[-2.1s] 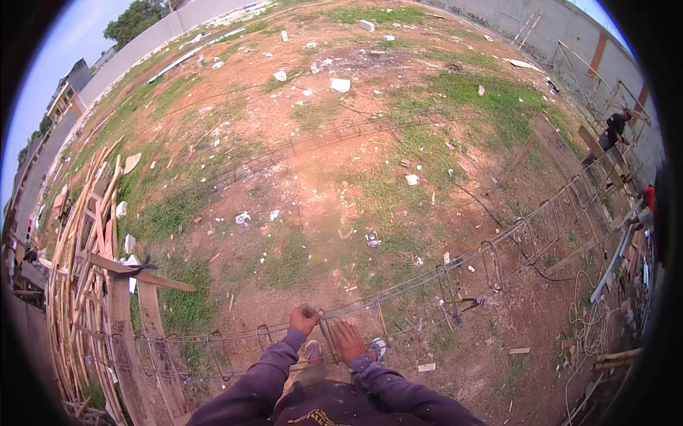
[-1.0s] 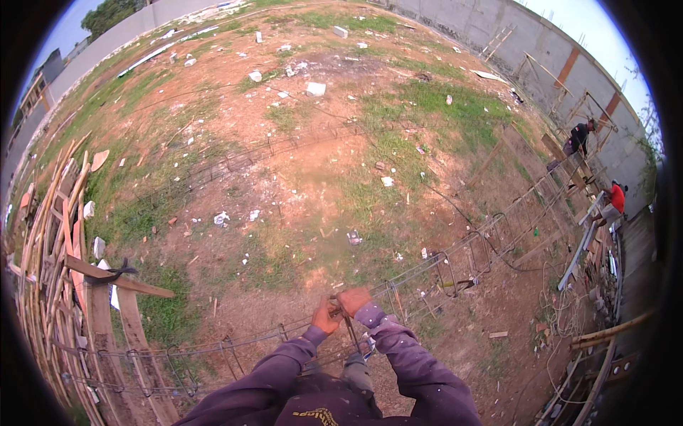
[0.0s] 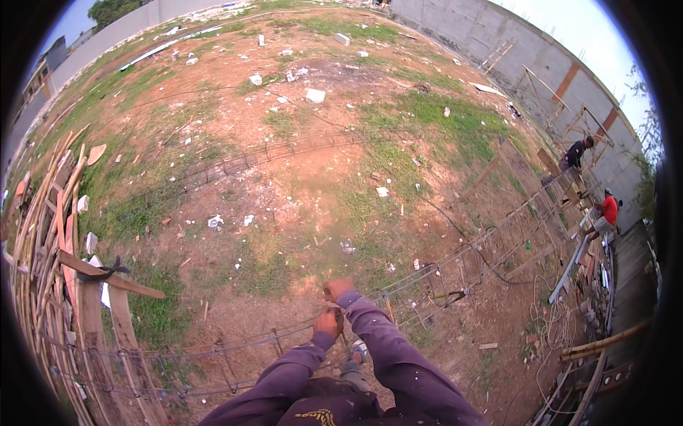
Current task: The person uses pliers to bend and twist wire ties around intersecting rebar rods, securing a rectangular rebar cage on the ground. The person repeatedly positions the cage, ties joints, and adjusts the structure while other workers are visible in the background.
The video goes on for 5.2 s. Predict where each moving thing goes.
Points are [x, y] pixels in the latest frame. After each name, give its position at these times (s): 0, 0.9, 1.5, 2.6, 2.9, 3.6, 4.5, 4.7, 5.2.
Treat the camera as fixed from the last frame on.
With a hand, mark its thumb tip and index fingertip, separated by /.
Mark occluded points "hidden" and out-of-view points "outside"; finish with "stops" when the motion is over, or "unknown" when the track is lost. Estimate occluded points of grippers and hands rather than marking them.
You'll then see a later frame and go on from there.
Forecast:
pliers with yellow-green handles: [449, 296] [449, 296] [455, 292] [360, 287] [350, 288] [337, 286] [336, 295] [336, 279] [318, 260]
left hand: [341, 316]/[337, 313] [333, 317]/[329, 314] [325, 322]/[322, 307] [333, 307]/[328, 312] [332, 310]/[329, 299] [332, 312]/[322, 301] [356, 284]/[341, 284] [355, 266]/[347, 271] [333, 248]/[324, 252]
right hand: [324, 300]/[328, 293] [328, 299]/[333, 292] [455, 294]/[460, 285] [360, 283]/[359, 273] [347, 286]/[345, 278] [338, 279]/[332, 288] [322, 306]/[329, 298] [322, 295]/[327, 286] [310, 278]/[309, 280]

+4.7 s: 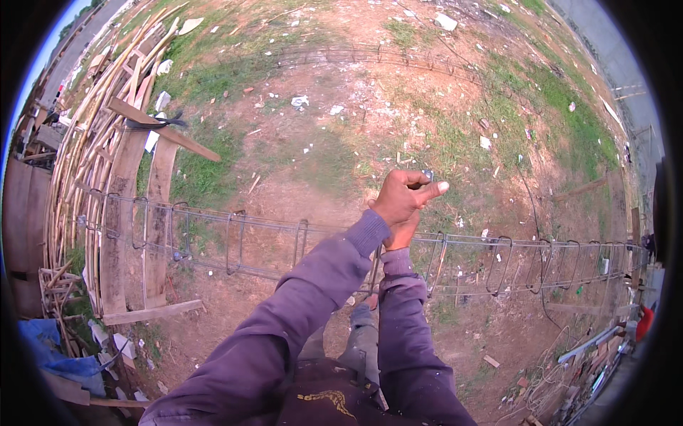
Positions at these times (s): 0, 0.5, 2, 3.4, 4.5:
pliers with yellow-green handles: [406, 194] [394, 162] [396, 186] [399, 185] [422, 244]
left hand: [436, 188]/[423, 190] [419, 152]/[406, 154] [436, 190]/[423, 192] [431, 179]/[421, 180] [429, 215]/[442, 212]
right hand: [379, 207]/[391, 199] [375, 181]/[373, 184] [378, 191]/[389, 196] [373, 192]/[389, 192] [395, 267]/[402, 256]

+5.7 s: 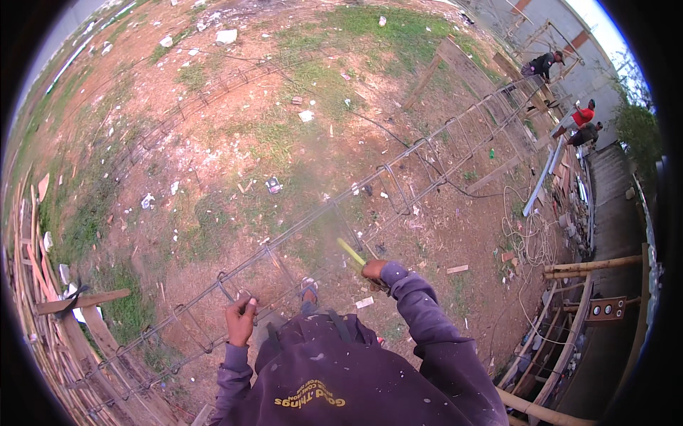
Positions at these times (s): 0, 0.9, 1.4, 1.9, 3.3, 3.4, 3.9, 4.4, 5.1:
pliers with yellow-green handles: [361, 262] [328, 252] stops
left hand: [252, 302]/[256, 301] [296, 284]/[300, 278] [248, 335]/[253, 330] [191, 338]/[192, 339] [187, 307]/[184, 305] [188, 305]/[184, 304] [190, 309]/[183, 308] [186, 304]/[178, 305] [184, 303]/[177, 303]
right hand: [364, 273]/[366, 275] [302, 299]/[301, 302] [278, 340]/[281, 340] [214, 343]/[215, 337] [189, 319]/[193, 315] [190, 317]/[195, 312] [196, 299]/[200, 293] [197, 315]/[195, 298] [194, 307]/[200, 311]

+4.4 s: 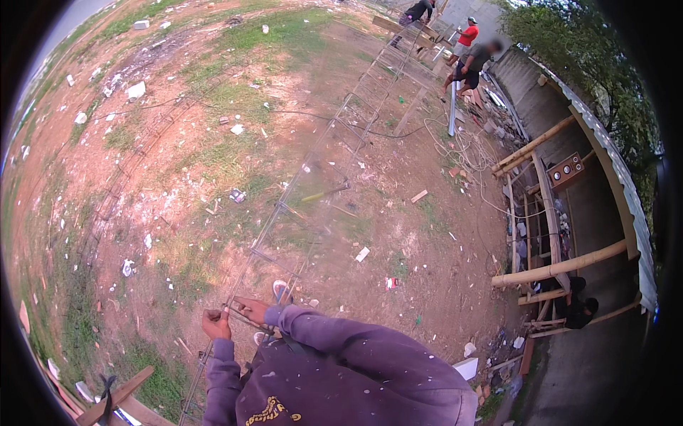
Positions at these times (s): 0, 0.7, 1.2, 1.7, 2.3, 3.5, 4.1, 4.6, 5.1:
left hand: [226, 308]/[219, 314] [223, 308]/[217, 313] [221, 311]/[220, 307] [216, 304]/[218, 302] [212, 309]/[198, 292] [221, 310]/[222, 311] [222, 311]/[221, 311] [228, 311]/[223, 306] [226, 318]/[224, 310]
right hand: [242, 311]/[232, 296] [234, 308]/[240, 312] [235, 314]/[234, 310] [226, 312]/[223, 307] [222, 308]/[220, 304] [221, 311]/[221, 307] [215, 305]/[220, 311] [318, 204]/[323, 187] [345, 195]/[346, 186]

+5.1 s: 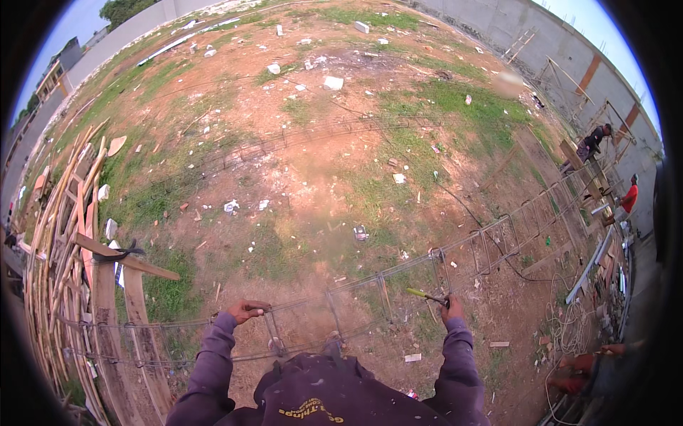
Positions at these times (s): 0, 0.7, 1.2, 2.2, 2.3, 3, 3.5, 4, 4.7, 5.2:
pliers with yellow-green handles: [430, 297] [485, 334] [349, 338] [295, 295] [296, 295] [306, 325] [309, 327] [294, 336] [307, 331] [293, 318]
left hand: [262, 313]/[267, 307] [267, 310]/[263, 306] [271, 319]/[263, 305] [276, 317]/[280, 307] [277, 318]/[281, 309] [276, 317]/[281, 306] [274, 316]/[277, 305] [273, 316]/[277, 304] [302, 333]/[301, 319] [301, 328]/[300, 310]
right hand: [438, 305]/[445, 299] [503, 340]/[503, 335] [347, 340]/[341, 319] [292, 303]/[286, 300] [290, 304]/[287, 299] [303, 327]/[313, 326] [301, 335]/[309, 322] [291, 327]/[301, 347] [314, 349]/[319, 324] [296, 328]/[307, 332]

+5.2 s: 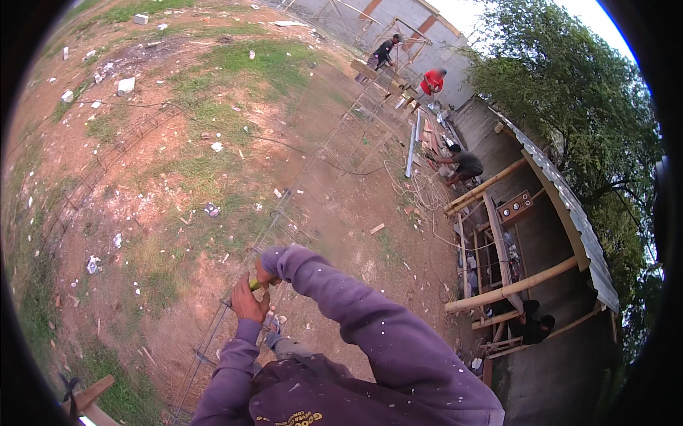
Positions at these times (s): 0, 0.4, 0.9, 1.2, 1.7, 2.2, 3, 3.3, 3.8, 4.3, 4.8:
pliers with yellow-green handles: [253, 285] [262, 305] [231, 279] [230, 279] [209, 272] [204, 279] [214, 270] [220, 285] [318, 294] [367, 334] [354, 310]
left hand: [262, 290]/[251, 275] [268, 304]/[260, 300] [243, 292]/[238, 287] [236, 293]/[231, 271] [231, 290]/[211, 283] [217, 281]/[206, 269] [230, 282]/[226, 272] [179, 276]/[192, 284] [234, 302]/[217, 295] [242, 312]/[236, 307] [272, 343]/[262, 335]
right hand: [263, 290]/[272, 286] [274, 323]/[283, 318] [229, 288]/[212, 264] [213, 286]/[214, 280] [197, 272]/[212, 260] [194, 275]/[199, 264] [199, 267]/[196, 256] [249, 257]/[236, 231] [318, 289]/[308, 290] [363, 329]/[360, 331] [354, 313]/[348, 308]

